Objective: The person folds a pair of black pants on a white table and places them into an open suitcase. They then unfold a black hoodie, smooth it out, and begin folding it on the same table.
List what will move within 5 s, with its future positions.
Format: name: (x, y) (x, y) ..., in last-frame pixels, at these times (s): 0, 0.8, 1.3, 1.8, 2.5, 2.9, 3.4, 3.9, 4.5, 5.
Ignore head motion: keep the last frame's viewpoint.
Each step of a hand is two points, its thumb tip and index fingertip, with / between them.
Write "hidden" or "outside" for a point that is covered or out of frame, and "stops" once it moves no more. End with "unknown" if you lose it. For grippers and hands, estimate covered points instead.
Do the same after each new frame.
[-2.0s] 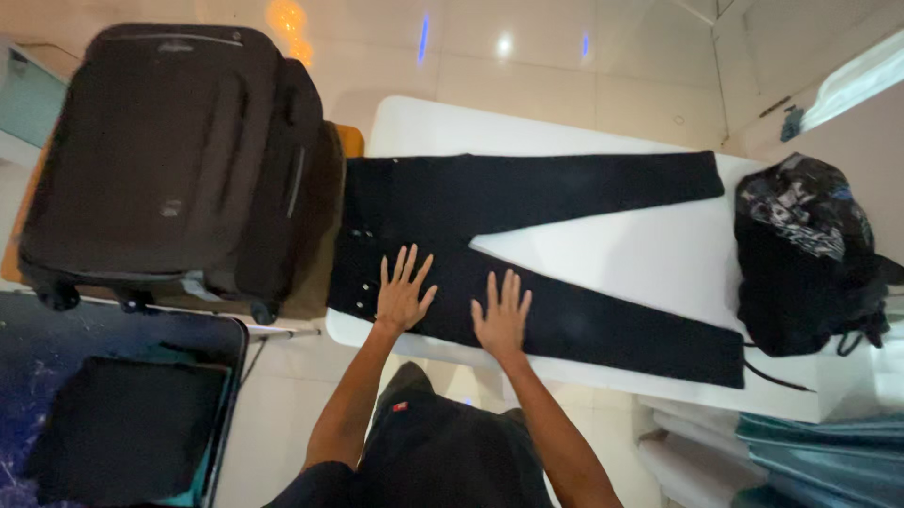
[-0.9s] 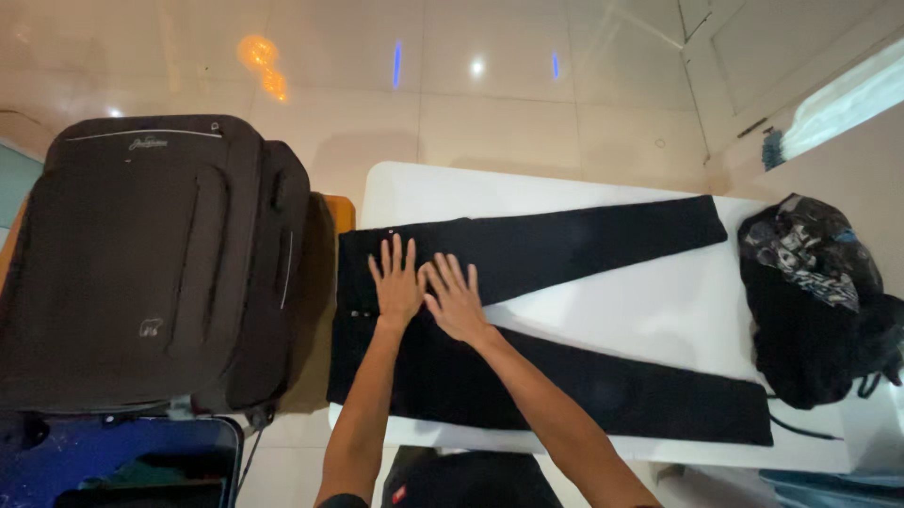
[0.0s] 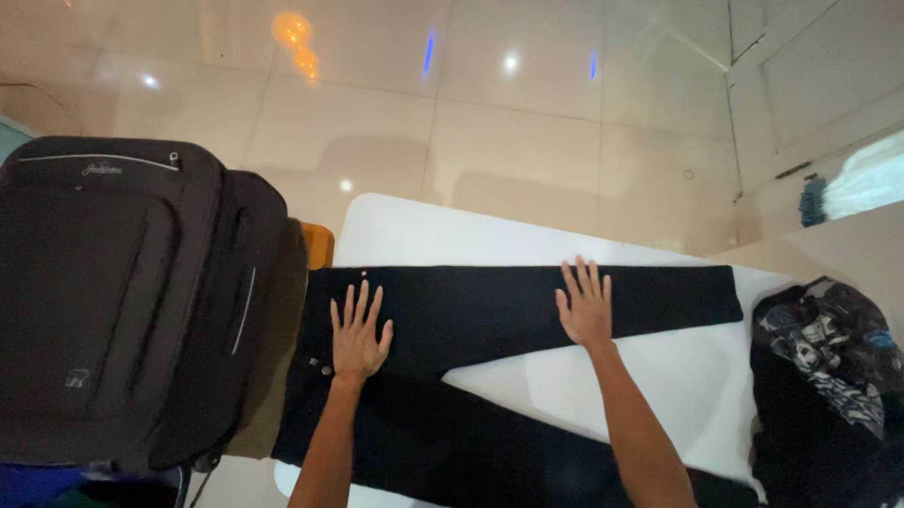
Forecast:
left hand: (389, 322)/(378, 287) (379, 320)/(370, 286) (399, 332)/(382, 302) (385, 420)/(373, 387) (370, 456)/(356, 415) (392, 472)/(380, 429) (412, 485)/(403, 446) (403, 474)/(389, 443) (363, 501)/(376, 450) (345, 477)/(356, 439)
right hand: (558, 291)/(565, 262) (663, 268)/(688, 247) (634, 292)/(670, 272) (395, 438)/(405, 396) (486, 477)/(498, 445) (465, 465)/(490, 441) (488, 485)/(500, 455) outside/(641, 493) outside outside

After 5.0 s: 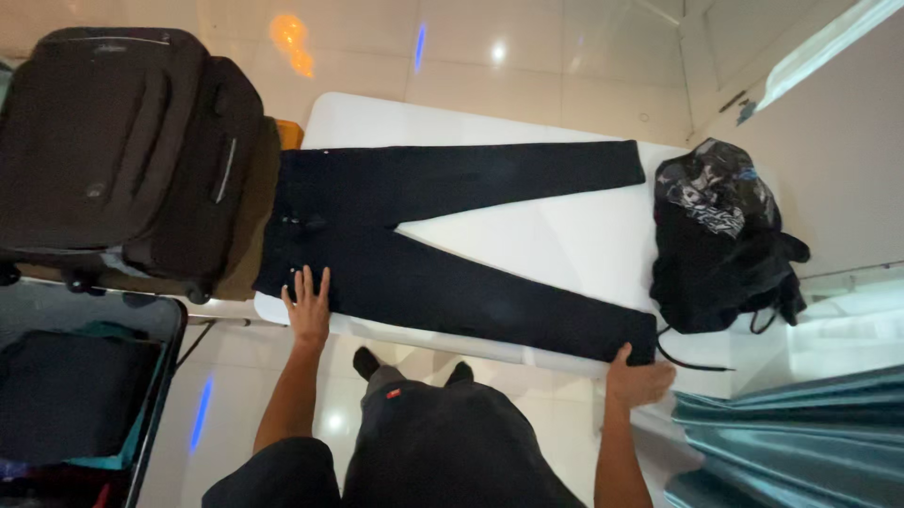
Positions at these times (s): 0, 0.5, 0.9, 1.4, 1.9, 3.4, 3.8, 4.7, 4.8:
black pants: (384, 230) (387, 229) (393, 228) (398, 233) (455, 195) (462, 167) (459, 175) stops
left hand: (317, 299)/(325, 265) (316, 299)/(327, 268) (314, 298)/(325, 273) (299, 275)/(306, 268) (301, 186)/(306, 173) (379, 182)/(355, 160) (383, 188)/(360, 160) (357, 198)/(341, 166) (357, 204)/(341, 173)
right hand: (628, 338)/(678, 355) (630, 343)/(648, 371) (637, 336)/(635, 342) (672, 293)/(669, 298) (694, 206)/(697, 209) (511, 168)/(525, 149) (468, 180)/(476, 153) (511, 181)/(527, 157) (512, 191)/(529, 167)

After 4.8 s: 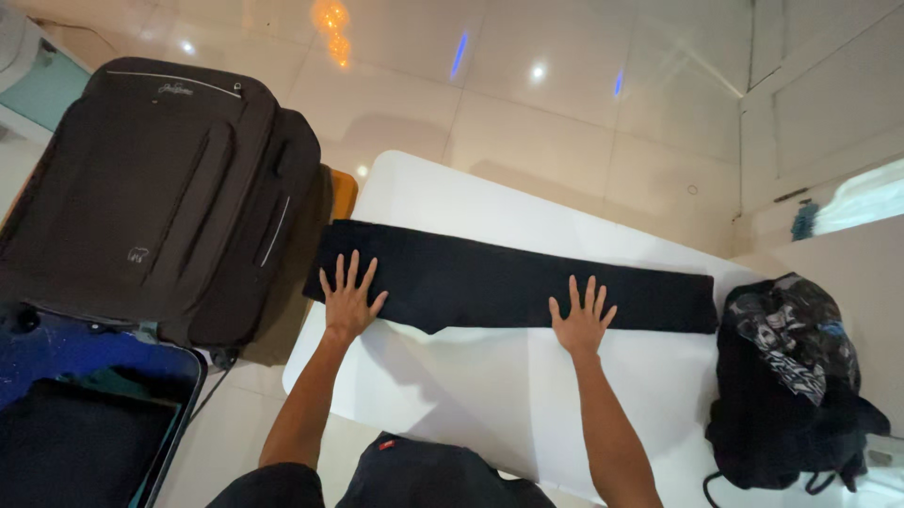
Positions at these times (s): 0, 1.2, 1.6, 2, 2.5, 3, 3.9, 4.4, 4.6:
black pants: (497, 288) (500, 325) (498, 322) (502, 325) (497, 323) (504, 329) (503, 340) (492, 330) (505, 335)
left hand: (385, 294)/(373, 259) (421, 361)/(431, 348) (428, 351)/(431, 343) (434, 355)/(428, 343) (433, 348)/(425, 339) (437, 346)/(428, 331) (425, 358)/(389, 320) (417, 350)/(390, 314) (413, 357)/(398, 322)
right hand: (551, 300)/(573, 276) (444, 391)/(446, 365) (440, 369)/(442, 349) (443, 359)/(447, 346) (454, 354)/(458, 346) (444, 373)/(443, 351) (525, 385)/(544, 357) (429, 401)/(434, 368) (425, 386)/(435, 362)

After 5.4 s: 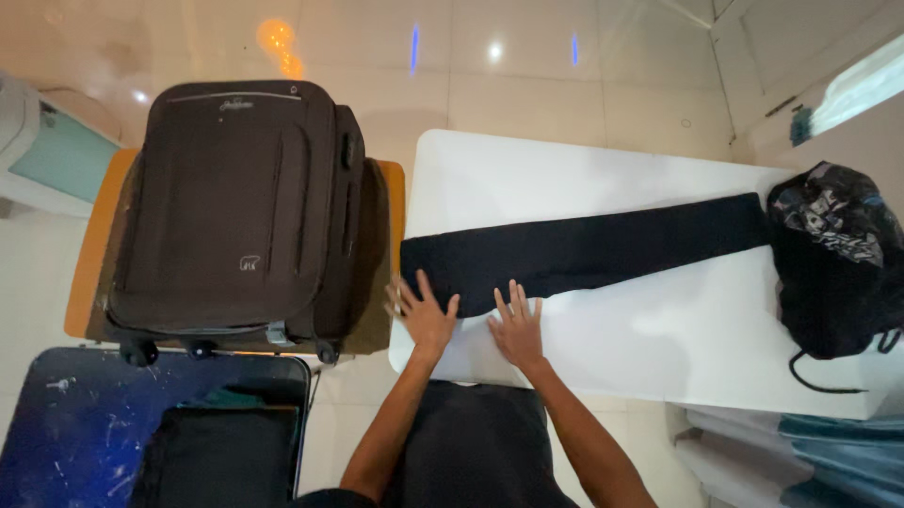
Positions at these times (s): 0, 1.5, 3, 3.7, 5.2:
black pants: (572, 254) (620, 256) (631, 251) (624, 256) (573, 273)
left hand: (457, 293)/(416, 269) (521, 270)/(506, 267) (523, 308)/(542, 278) (557, 315)/(549, 275) (552, 337)/(536, 304)
right hand: (489, 319)/(498, 290) (494, 322)/(508, 288) (569, 293)/(565, 294) (577, 281)/(586, 274) (679, 273)/(674, 289)

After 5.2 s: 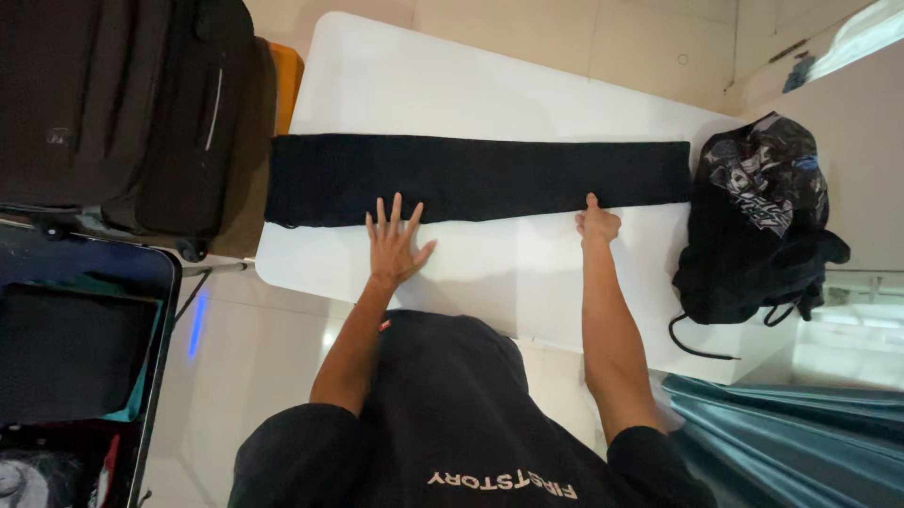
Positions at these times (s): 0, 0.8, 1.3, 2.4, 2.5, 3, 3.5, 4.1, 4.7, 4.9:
black pants: (473, 178) (444, 176) (448, 173) (474, 185) (475, 185) (465, 185) (449, 189) (448, 186) (439, 191) (445, 185)
left hand: (435, 242)/(420, 204) (401, 237)/(381, 198) (503, 241)/(495, 203) (596, 183)/(618, 191) (596, 165)/(616, 189) (558, 185)/(539, 163) (547, 183)/(535, 171) (549, 191)/(534, 164) (553, 225)/(551, 194) (549, 231)/(547, 205)
right hand: (592, 191)/(586, 210) (586, 206)/(607, 216) (615, 199)/(625, 219) (633, 210)/(645, 199) (612, 219)/(619, 203) (580, 234)/(591, 212) (606, 216)/(631, 198) (571, 218)/(579, 189) (592, 218)/(611, 212) (608, 205)/(615, 206)

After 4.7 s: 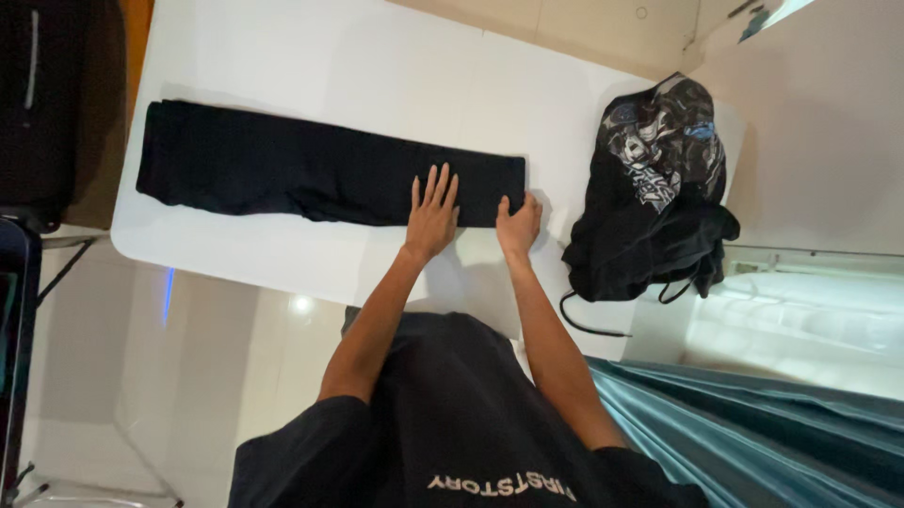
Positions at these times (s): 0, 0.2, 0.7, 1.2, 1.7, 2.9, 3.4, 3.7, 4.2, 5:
black pants: (333, 172) (337, 166) (316, 168) (326, 166) (322, 160) (289, 163) (289, 169) (289, 170) (281, 169) (280, 169)
left hand: (458, 208)/(454, 176) (453, 215)/(449, 188) (456, 241)/(434, 189) (437, 205)/(431, 186) (418, 199)/(425, 209) (344, 205)/(325, 179) (354, 199)/(334, 165) (355, 199)/(335, 163) (348, 203)/(327, 148) (342, 210)/(323, 180)
right hand: (502, 199)/(523, 192) (515, 186)/(524, 187) (450, 171)/(465, 164) (382, 164)/(401, 151) (411, 167)/(418, 138) (347, 189)/(356, 156) (356, 184)/(364, 156) (360, 189)/(366, 155) (362, 196)/(365, 161) (407, 192)/(426, 185)

